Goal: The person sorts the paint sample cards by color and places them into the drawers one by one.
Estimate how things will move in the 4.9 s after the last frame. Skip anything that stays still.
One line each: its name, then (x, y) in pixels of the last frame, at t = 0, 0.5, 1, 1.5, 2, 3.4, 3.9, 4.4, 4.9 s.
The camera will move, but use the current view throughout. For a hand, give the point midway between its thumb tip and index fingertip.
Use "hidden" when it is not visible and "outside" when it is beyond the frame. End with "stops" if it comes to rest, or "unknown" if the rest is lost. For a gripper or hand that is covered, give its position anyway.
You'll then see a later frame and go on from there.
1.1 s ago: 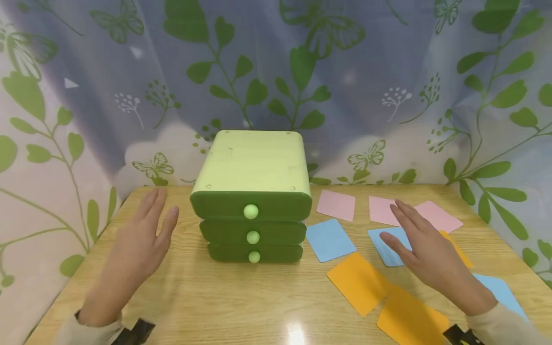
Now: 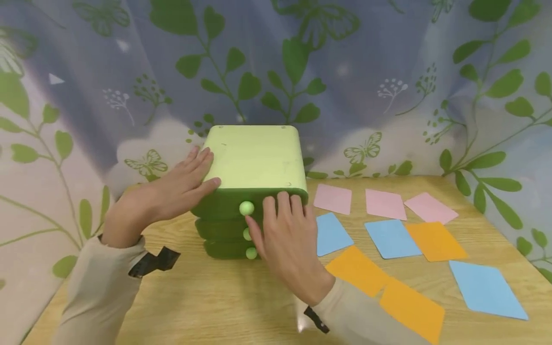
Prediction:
green drawer with round knob: (248, 201) (248, 201) (248, 202) (252, 205) (246, 212) (250, 227) (244, 240) (245, 246) (242, 249)
right hand: (262, 213) (248, 203) (244, 204) (251, 209) (244, 219) (246, 245) (238, 275) (235, 290) (233, 303)

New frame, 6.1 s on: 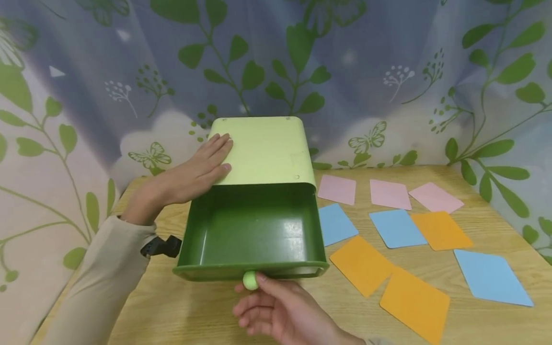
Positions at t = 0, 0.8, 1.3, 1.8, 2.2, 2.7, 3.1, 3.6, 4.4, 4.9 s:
blue paint sample card: (336, 224) (336, 224) (336, 224) (336, 224) (334, 224) (337, 220) (343, 212) (348, 212) (352, 199) (368, 193)
right hand: (248, 279) (316, 282) (333, 228) (336, 227) (337, 228) (347, 215) (358, 209) (359, 202) (368, 191) (385, 184)

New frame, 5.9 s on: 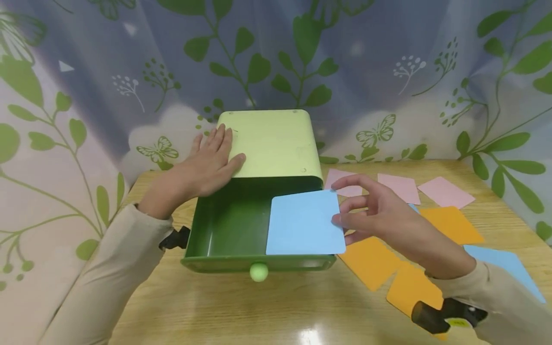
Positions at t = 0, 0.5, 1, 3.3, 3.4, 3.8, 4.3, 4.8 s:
blue paint sample card: (305, 223) (278, 231) stops
blue paint sample card: (413, 208) (413, 208) (413, 208) (403, 224) (402, 222) (400, 214) (387, 209) (372, 214)
right hand: (331, 202) (323, 206) (390, 188) (401, 204) unknown

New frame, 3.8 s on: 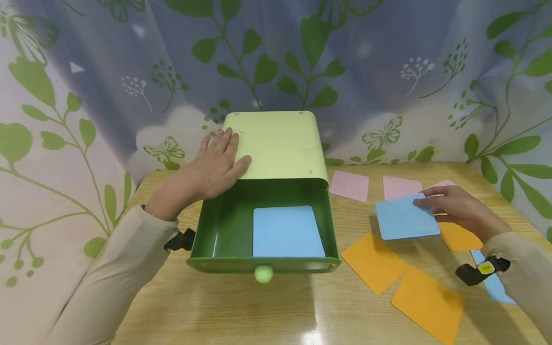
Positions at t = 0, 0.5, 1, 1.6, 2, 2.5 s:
blue paint sample card: (407, 217) (394, 212) (380, 217) (356, 219) (325, 223) (312, 228)
right hand: (409, 197) (402, 192) (394, 193) (381, 200) (353, 201) (337, 210)

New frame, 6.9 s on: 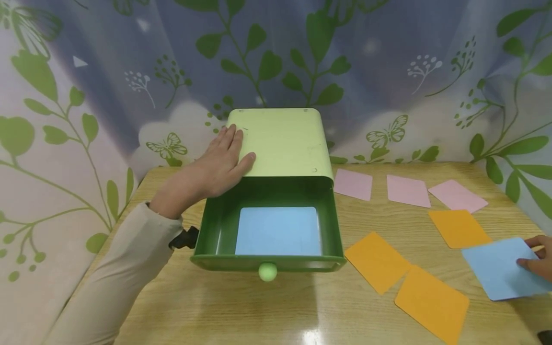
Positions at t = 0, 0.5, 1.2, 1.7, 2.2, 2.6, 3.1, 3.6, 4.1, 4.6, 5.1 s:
blue paint sample card: hidden hidden (440, 230) (423, 217) (400, 216) (382, 215) (343, 215) (323, 216) (298, 218) (253, 227) (253, 227)

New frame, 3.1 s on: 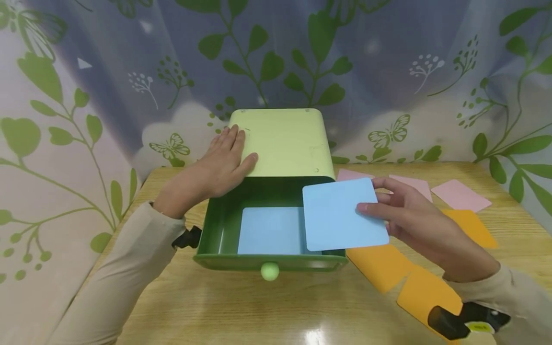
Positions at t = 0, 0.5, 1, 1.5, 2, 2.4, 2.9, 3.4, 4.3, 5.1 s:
green drawer with round knob: (270, 224) (270, 224) (270, 224) (270, 224) (270, 224) (270, 224) (270, 224) (270, 222) (273, 201) (274, 188)
blue paint sample card: (344, 215) (324, 215) (300, 218) (255, 226) (255, 226) (255, 226) (255, 226) (255, 226) hidden hidden
right hand: (357, 197) (335, 193) (310, 191) (312, 197) (320, 237) (294, 283) (261, 275) (264, 262) (267, 211) (270, 194)

